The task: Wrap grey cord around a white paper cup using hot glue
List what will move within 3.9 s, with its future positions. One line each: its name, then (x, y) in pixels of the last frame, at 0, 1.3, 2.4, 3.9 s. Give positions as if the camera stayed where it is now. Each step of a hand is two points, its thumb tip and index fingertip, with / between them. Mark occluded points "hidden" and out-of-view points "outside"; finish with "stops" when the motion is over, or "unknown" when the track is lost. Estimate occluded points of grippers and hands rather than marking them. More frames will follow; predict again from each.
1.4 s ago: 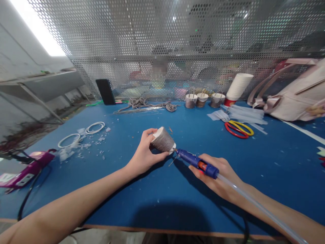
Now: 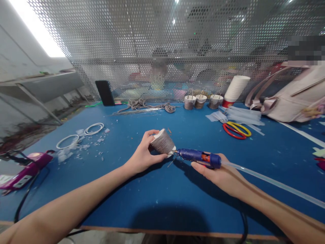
blue hot glue gun: (200, 157) (201, 156) (200, 141) (202, 142)
right hand: (194, 162)/(206, 171) (192, 162)/(207, 174) (197, 143)/(195, 143) (168, 157)/(172, 145)

